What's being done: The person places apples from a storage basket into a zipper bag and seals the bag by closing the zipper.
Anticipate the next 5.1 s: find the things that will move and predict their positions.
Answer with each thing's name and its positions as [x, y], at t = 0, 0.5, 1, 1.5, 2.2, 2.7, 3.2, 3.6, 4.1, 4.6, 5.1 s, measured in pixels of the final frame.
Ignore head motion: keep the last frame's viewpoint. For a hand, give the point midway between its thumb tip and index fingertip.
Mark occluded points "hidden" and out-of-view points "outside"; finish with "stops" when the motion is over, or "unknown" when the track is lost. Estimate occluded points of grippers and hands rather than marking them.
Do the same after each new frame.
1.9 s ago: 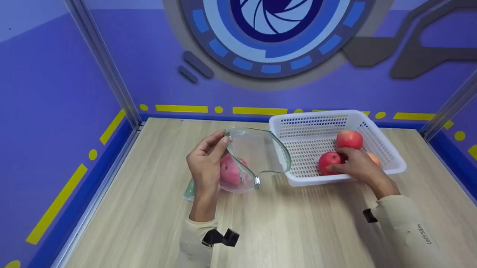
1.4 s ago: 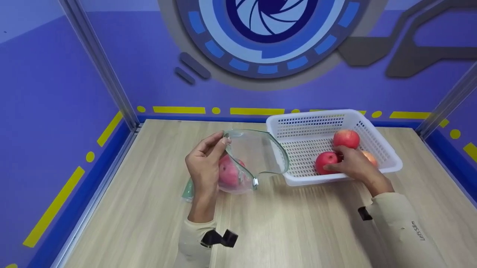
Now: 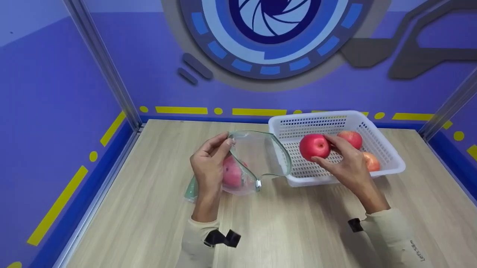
clear zipper bag with green trim: [247, 165] [248, 165] [248, 166] [243, 166] [240, 163] [238, 163] [233, 162] [232, 149] [232, 145] [242, 153] [246, 156]
deep red apple: [315, 147] [303, 149] [285, 157] [267, 155] [252, 176] [250, 176] [245, 177] [237, 157] [244, 171] [252, 173] [252, 176]
left hand: [231, 141] [233, 142] [235, 142] [232, 141] [222, 138] [214, 137] [207, 136] [201, 135] [199, 135] [218, 138] [223, 139]
right hand: [319, 151] [311, 155] [293, 161] [275, 158] [259, 160] [275, 158] [274, 159] [272, 122] [270, 102] [277, 119] [291, 121]

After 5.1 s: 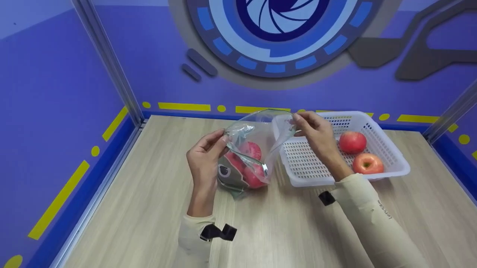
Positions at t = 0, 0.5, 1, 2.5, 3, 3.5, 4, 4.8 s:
red apple with yellow patch: [353, 142] [353, 142] hidden [349, 143] [345, 145] [341, 143] [339, 133] [316, 115]
right hand: [296, 120] [318, 118] [333, 121] [352, 141] [349, 143] [344, 142] [342, 132] [324, 118]

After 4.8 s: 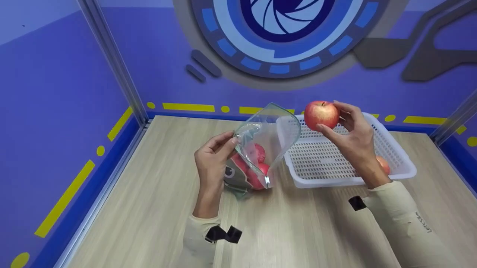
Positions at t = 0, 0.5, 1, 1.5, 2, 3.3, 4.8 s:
clear zipper bag with green trim: [256, 152] [256, 153] [254, 155] [251, 158] [248, 161] [250, 154] [257, 154]
red apple with yellow patch: [321, 116] [305, 116] [286, 131] [274, 135] [258, 143] hidden hidden
left hand: [236, 139] [237, 139] [237, 139] [239, 139] [236, 138] [217, 134] [234, 137]
right hand: [329, 119] [315, 120] [293, 136] [277, 140] [259, 148] [302, 122] [359, 142]

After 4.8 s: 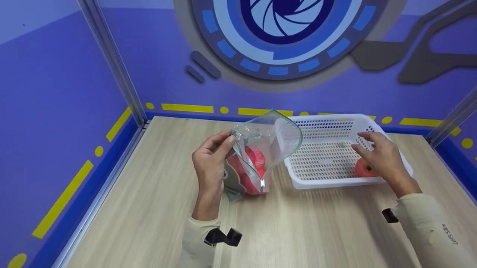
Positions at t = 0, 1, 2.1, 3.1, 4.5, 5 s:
orange-red apple: [367, 168] [367, 167] [366, 165] [332, 132] [288, 141] [273, 142]
right hand: [356, 143] [367, 163] [365, 161] [334, 132] [290, 144] [273, 146]

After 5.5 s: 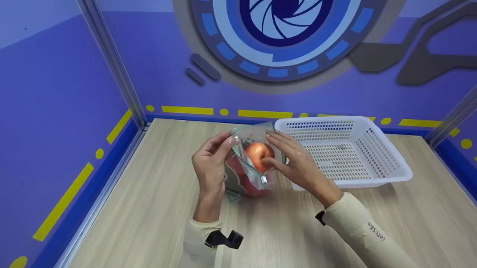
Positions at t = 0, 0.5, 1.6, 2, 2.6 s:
clear zipper bag with green trim: [250, 162] [256, 161] [260, 158] [257, 160] [241, 134]
orange-red apple: [259, 156] [267, 161] [270, 160] [266, 164] [250, 143]
left hand: [233, 139] [232, 139] [261, 190] [234, 173] [205, 113]
right hand: [268, 152] [288, 143] [295, 130] [300, 121] [293, 103]

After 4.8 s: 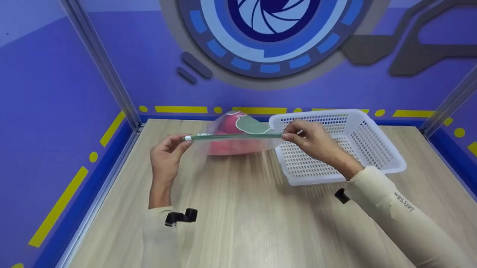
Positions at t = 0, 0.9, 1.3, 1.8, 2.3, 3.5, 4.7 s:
clear zipper bag with green trim: [237, 136] [235, 144] [235, 138] [236, 138] [233, 141] [231, 144] [233, 150]
orange-red apple: [250, 142] [243, 162] [242, 162] [241, 163] [240, 164] [235, 162] [232, 170]
left hand: [192, 142] [207, 153] [212, 154] [211, 153] [204, 149] [189, 148] [189, 165]
right hand: [285, 140] [247, 149] [215, 153] [222, 154] [234, 153] [270, 156] [279, 170]

